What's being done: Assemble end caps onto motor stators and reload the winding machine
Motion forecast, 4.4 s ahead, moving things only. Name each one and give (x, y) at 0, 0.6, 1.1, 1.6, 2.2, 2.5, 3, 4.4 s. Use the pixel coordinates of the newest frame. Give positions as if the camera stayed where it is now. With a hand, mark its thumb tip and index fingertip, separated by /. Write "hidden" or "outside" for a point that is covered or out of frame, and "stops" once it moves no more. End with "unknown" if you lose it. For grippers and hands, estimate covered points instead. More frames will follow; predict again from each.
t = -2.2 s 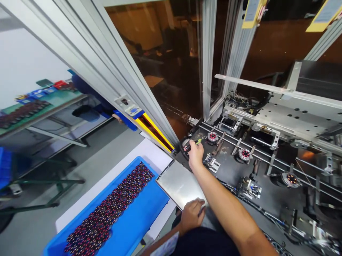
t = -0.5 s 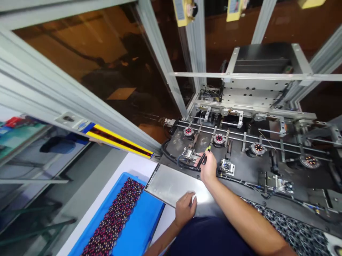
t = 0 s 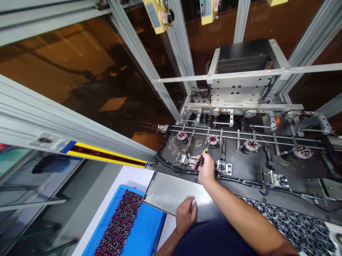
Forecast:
green-handled cutting pliers: (204, 154) (233, 189) (250, 163) (243, 179) (311, 178) (308, 175) (317, 192) (209, 201)
left hand: (196, 203)/(196, 199) (194, 203)/(196, 200) (195, 203)/(196, 200) (195, 203)/(195, 200) (197, 205)/(195, 200) (197, 204)/(195, 200) (196, 204)/(195, 201) (177, 139)/(177, 131)
right hand: (204, 150)/(199, 153) (237, 194)/(226, 185) (253, 167)/(246, 164) (253, 186)/(243, 179) (321, 183)/(305, 176) (319, 181)/(304, 174) (331, 205)/(307, 190) (216, 143)/(213, 138)

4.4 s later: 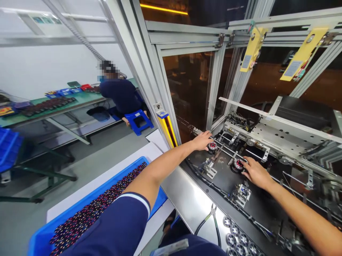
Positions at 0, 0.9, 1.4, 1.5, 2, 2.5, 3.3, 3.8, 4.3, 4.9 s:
red-wound stator: (212, 146) (212, 146) (212, 142) (202, 151) (185, 195) (188, 193) stops
red-wound stator: (238, 164) (239, 163) (243, 174) (225, 209) (192, 198) stops
copper-wound stator: (278, 191) (278, 191) (278, 191) (278, 191) (278, 191) (278, 191) (276, 192) (317, 215) (332, 245) (212, 189)
copper-wound stator: (338, 231) (338, 231) (338, 231) (338, 231) (338, 231) (338, 231) (330, 228) (332, 229) (336, 229) (340, 229)
left hand: (212, 147)/(214, 141) (212, 148)/(214, 145) (215, 145)/(216, 141) (203, 159)/(204, 156) (188, 201)/(188, 197) (265, 190)/(273, 185) (276, 195)/(280, 192) (315, 223)/(318, 219) (320, 247)/outside (214, 199)/(213, 180)
right hand: (244, 169)/(241, 163) (236, 166)/(236, 163) (241, 181)/(239, 180) (223, 213)/(221, 211) (188, 205)/(189, 199) outside (328, 233)/(327, 227) (327, 231)/(329, 228) (331, 225)/(331, 225) outside

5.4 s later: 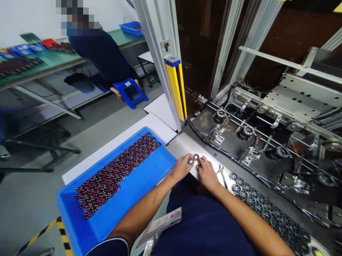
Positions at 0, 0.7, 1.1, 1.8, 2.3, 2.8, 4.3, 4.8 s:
unwound black-capped stator: hidden hidden (239, 197) (241, 173) (242, 180) (230, 125) (221, 114) (221, 114)
left hand: (195, 162)/(194, 157) (206, 170)/(207, 160) (217, 182)/(219, 174) (238, 173)/(239, 166) (247, 193)/(245, 174) (205, 154)/(203, 145) (193, 154)/(190, 146) (193, 155)/(190, 146)
right hand: (198, 170)/(196, 167) (237, 202)/(238, 200) (240, 202)/(235, 203) (243, 179)/(245, 173) (253, 185)/(244, 187) (233, 127)/(229, 132) (218, 115)/(220, 115) (223, 120)/(220, 113)

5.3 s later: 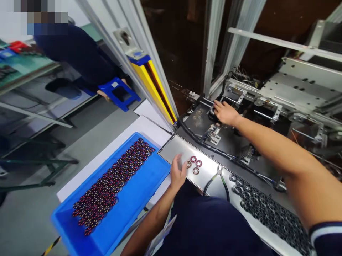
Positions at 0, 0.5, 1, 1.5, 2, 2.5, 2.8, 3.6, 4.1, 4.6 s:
unwound black-capped stator: hidden (242, 193) (238, 194) (237, 198) (238, 203) (254, 163) (247, 128) (244, 129) (247, 129) (247, 129)
unwound black-capped stator: hidden hidden hidden hidden hidden hidden hidden (233, 182) (229, 171) (251, 213)
left hand: (186, 164)/(181, 155) (205, 182)/(202, 170) (237, 184)/(236, 184) (236, 202)/(235, 183) (243, 213)/(238, 192) (242, 200)/(237, 179) (233, 193)/(235, 184) (234, 188)/(232, 182) (226, 176)/(228, 168) (248, 218)/(238, 193)
right hand: (212, 118)/(210, 112) (243, 201)/(237, 196) (235, 199)/(236, 196) (238, 210)/(237, 202) (250, 209)/(239, 209) (262, 168)/(256, 175) (246, 128)/(245, 127) (241, 130)/(241, 128) (261, 139)/(248, 131) (254, 219)/(258, 208)

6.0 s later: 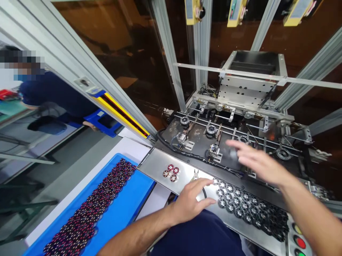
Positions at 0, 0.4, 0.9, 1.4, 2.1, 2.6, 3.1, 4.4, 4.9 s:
unwound black-capped stator: (234, 154) (242, 140) stops
unwound black-capped stator: hidden hidden (217, 201) (208, 183) (197, 201) (210, 212) (247, 189) (281, 154) (284, 154)
left hand: (215, 203)/(214, 182) (217, 213)/(221, 206) (220, 211)/(217, 205) (209, 189)/(207, 182) (207, 213)/(198, 189) (210, 221)/(212, 202) (201, 197)/(204, 175) (158, 172)/(154, 167) (159, 172)/(156, 167)
right hand: (237, 157)/(227, 159) (245, 142)/(243, 144) (241, 143)/(244, 144) (251, 143)/(242, 140) (215, 203)/(204, 182) (217, 213)/(206, 210) (249, 193)/(237, 194) (282, 155)/(280, 151) (285, 159)/(282, 153)

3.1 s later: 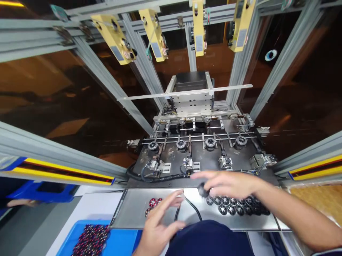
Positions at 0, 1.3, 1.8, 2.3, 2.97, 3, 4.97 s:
unwound black-capped stator: (204, 190) (241, 140) stops
left hand: (180, 218)/(177, 194) (137, 215)/(133, 212) (139, 214)/(135, 211) (140, 211)/(140, 210) (139, 209)/(143, 209) (139, 209)/(143, 210) (155, 144)/(155, 136)
right hand: (212, 191)/(206, 196) (243, 141)/(240, 137) (245, 142)/(242, 139) (256, 151)/(240, 142) (259, 150)/(243, 140) (258, 150)/(243, 140) unknown

